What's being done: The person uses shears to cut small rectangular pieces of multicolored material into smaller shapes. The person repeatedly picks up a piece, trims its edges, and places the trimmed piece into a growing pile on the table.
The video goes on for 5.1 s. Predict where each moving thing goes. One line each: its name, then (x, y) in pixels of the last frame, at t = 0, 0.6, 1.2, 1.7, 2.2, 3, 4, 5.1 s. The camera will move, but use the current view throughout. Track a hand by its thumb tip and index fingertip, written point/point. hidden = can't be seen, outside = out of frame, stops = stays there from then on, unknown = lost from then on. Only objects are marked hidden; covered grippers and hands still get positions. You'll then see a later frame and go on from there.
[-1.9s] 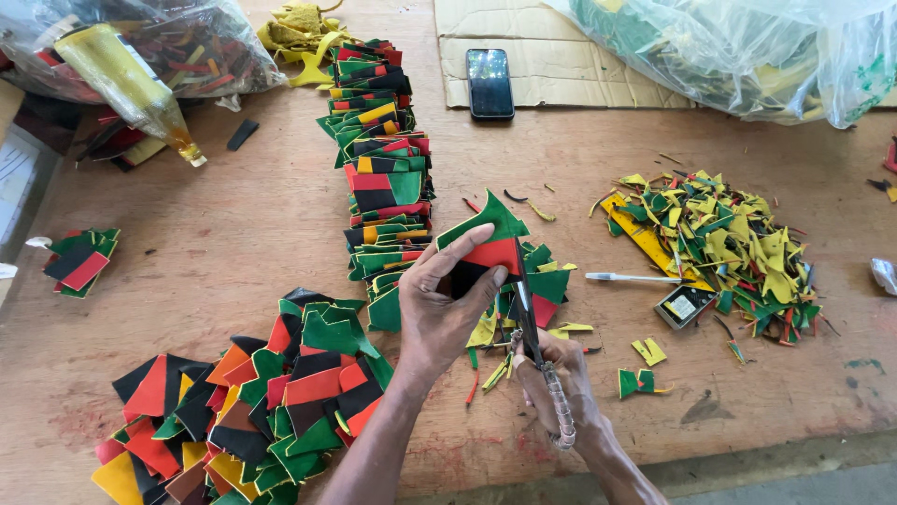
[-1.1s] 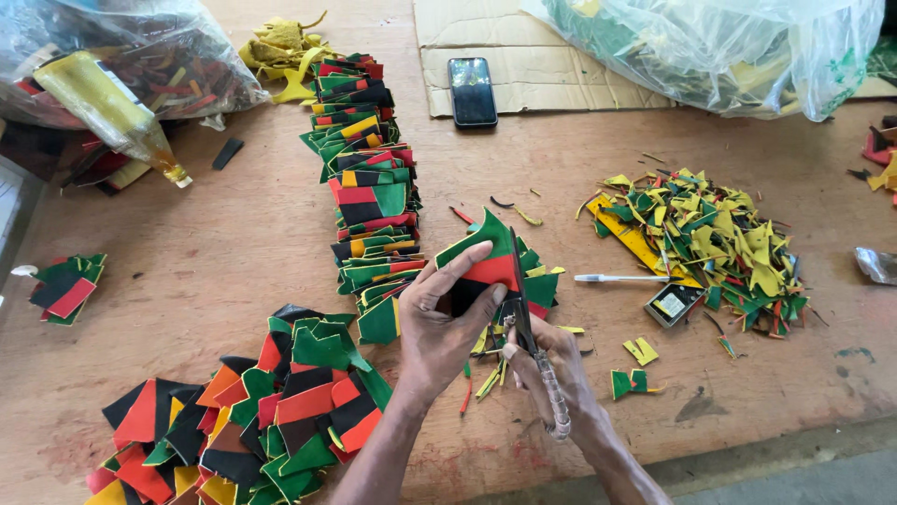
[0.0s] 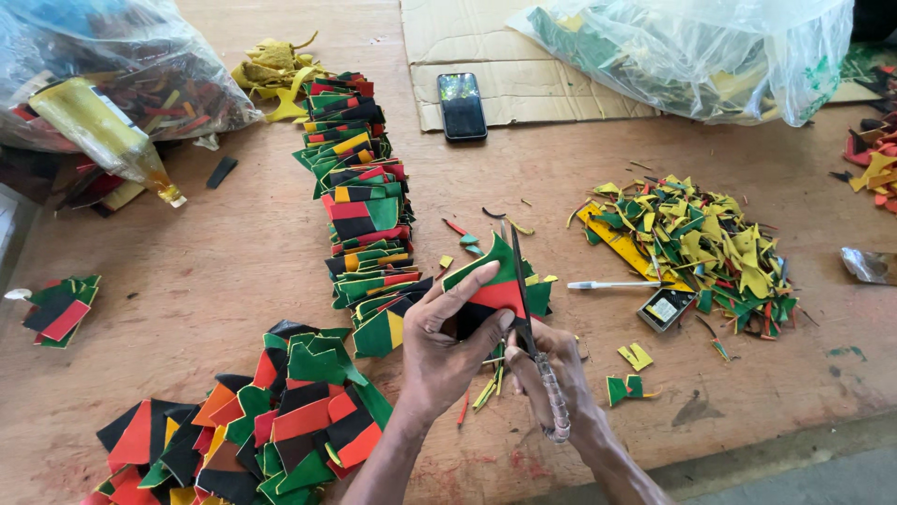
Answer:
large shears with wrapped handles: (530, 334) (550, 327) (533, 355) (512, 345) (514, 344) (517, 345) (521, 338) (533, 329)
green, red and black patchwork piece: (489, 286) (486, 285) (458, 261) (458, 264) (459, 264) (464, 266) (473, 271) (495, 285)
left hand: (509, 319)/(494, 264) (492, 301)/(462, 257) (468, 281)/(436, 240) (479, 289)/(457, 245) (480, 289)/(457, 245) (486, 293)/(460, 247) (493, 301)/(472, 251) (514, 317)/(495, 263)
right hand: (508, 347)/(513, 359) (524, 333)/(530, 352) (512, 370)/(522, 371) (486, 359)/(500, 359) (488, 356)/(502, 362) (498, 357)/(503, 365) (495, 349)/(505, 358) (509, 332)/(507, 331)

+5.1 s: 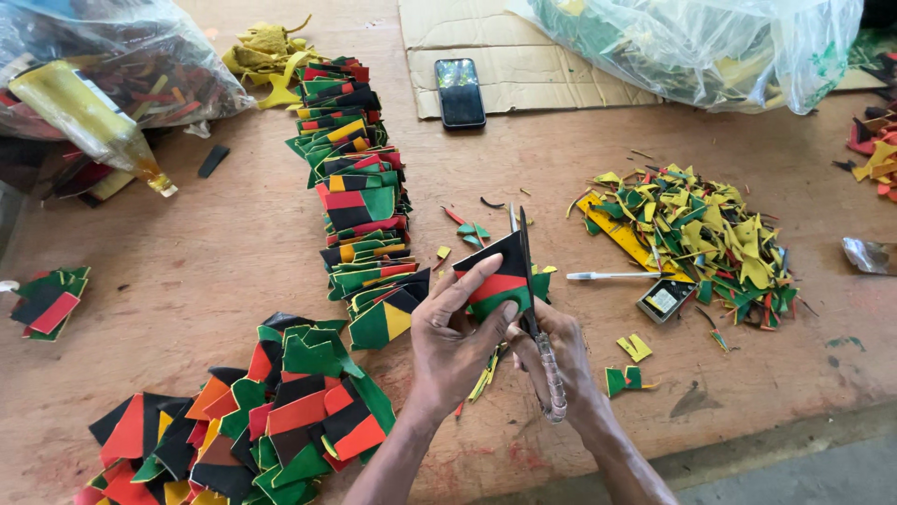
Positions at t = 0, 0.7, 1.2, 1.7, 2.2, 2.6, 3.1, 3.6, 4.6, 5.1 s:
large shears with wrapped handles: (534, 323) (541, 320) (603, 332) (594, 330) (566, 338) (555, 342) (546, 339) (559, 332) (549, 344) (571, 338)
green, red and black patchwork piece: (496, 278) (477, 280) (426, 282) (421, 284) (417, 288) (417, 306) (425, 301) hidden hidden hidden
long row of stacked patchwork pieces: (360, 201) (360, 201) (360, 201) (360, 201) (360, 201) (360, 201) (364, 190) (357, 183) (363, 176) (363, 178)
left hand: (515, 311)/(496, 256) (481, 296)/(453, 228) (406, 316)/(432, 267) (399, 343)/(453, 272) (405, 340)/(451, 283) (420, 327)/(414, 268) (426, 315)/(422, 266) (373, 227)/(385, 157) (414, 303)/(405, 213) (439, 303)/(432, 218)
right hand: (510, 326)/(507, 325) (519, 336)/(520, 346) (580, 346)/(578, 359) (572, 343)/(571, 359) (552, 349)/(555, 349) (539, 353)/(550, 352) (535, 355)/(546, 347) (541, 348)/(551, 350) (535, 359)/(564, 363) (555, 350)/(560, 349)

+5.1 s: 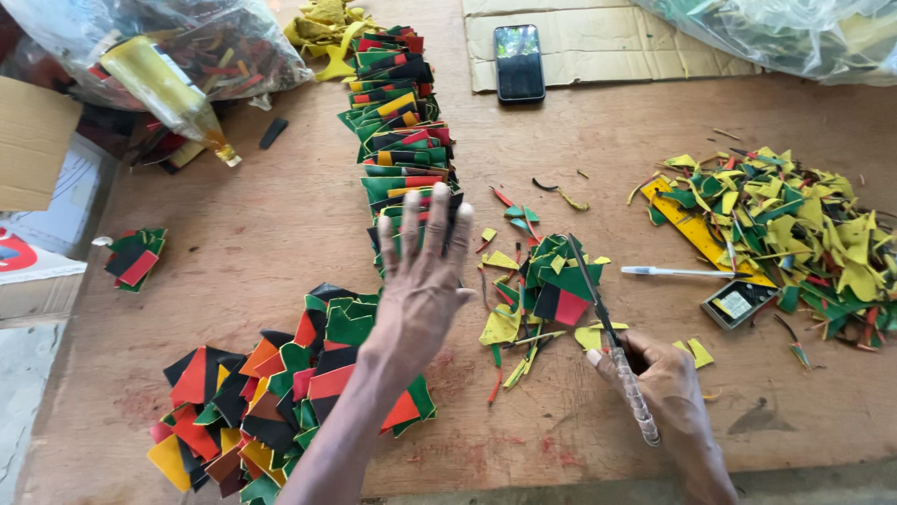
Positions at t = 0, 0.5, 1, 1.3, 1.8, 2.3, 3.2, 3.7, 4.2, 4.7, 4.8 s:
large shears with wrapped handles: (612, 344) (637, 334) (639, 352) (621, 372) (555, 352) (553, 346) (556, 343) (557, 344) (561, 335) stops
pointed green, black and crimson patchwork piece: (566, 292) (577, 294) (580, 296) (539, 261) (501, 248) (499, 249) (504, 251) (504, 252) (516, 259) stops
left hand: (472, 295)/(467, 208) (551, 310)/(571, 272) (565, 302)/(571, 279) (533, 261)/(533, 241) (517, 276)/(498, 228) (516, 275)/(498, 227) (520, 279)/(504, 232) (520, 280)/(503, 232) (532, 293)/(518, 239) (537, 294)/(523, 241) (538, 295)/(524, 243)
right hand: (592, 355)/(600, 353) (611, 346)/(611, 346) (614, 368)/(622, 377) (593, 387)/(600, 389) (532, 368)/(548, 370) (529, 358)/(544, 367) (539, 356)/(548, 369) (540, 355)/(551, 374) (532, 346)/(549, 357) (543, 344)/(546, 358) (545, 342)/(547, 361)

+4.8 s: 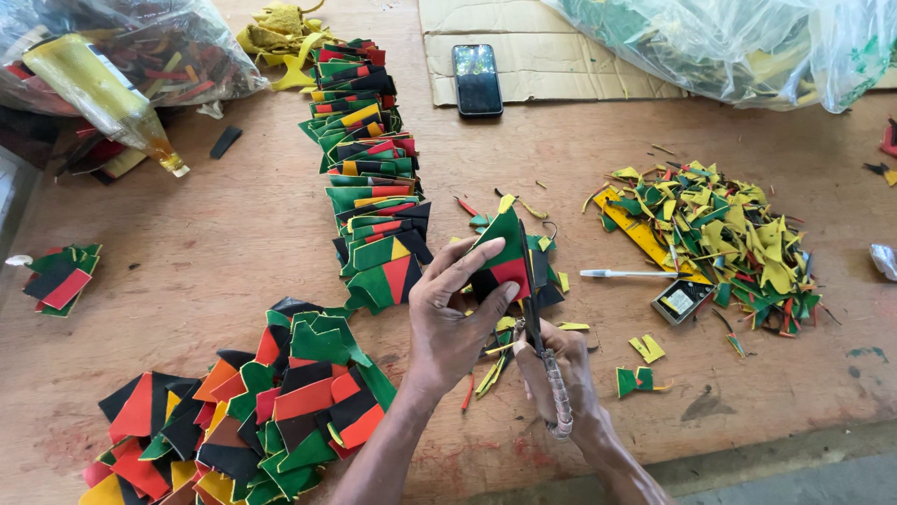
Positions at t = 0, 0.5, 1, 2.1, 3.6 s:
large shears with wrapped handles: (535, 328) (543, 320) (547, 325) (571, 315) (532, 334)
pointed green, black and crimson patchwork piece: (500, 258) (511, 265) (515, 269) (495, 278) (483, 255)
left hand: (517, 291)/(503, 241) (521, 302)/(512, 248) (527, 302)/(517, 249) (501, 291)/(495, 267) (495, 279)/(478, 231)
right hand: (517, 339)/(519, 358) (518, 328)/(527, 338) (523, 332)/(524, 355) (543, 327)/(551, 347) (508, 348)/(522, 355)

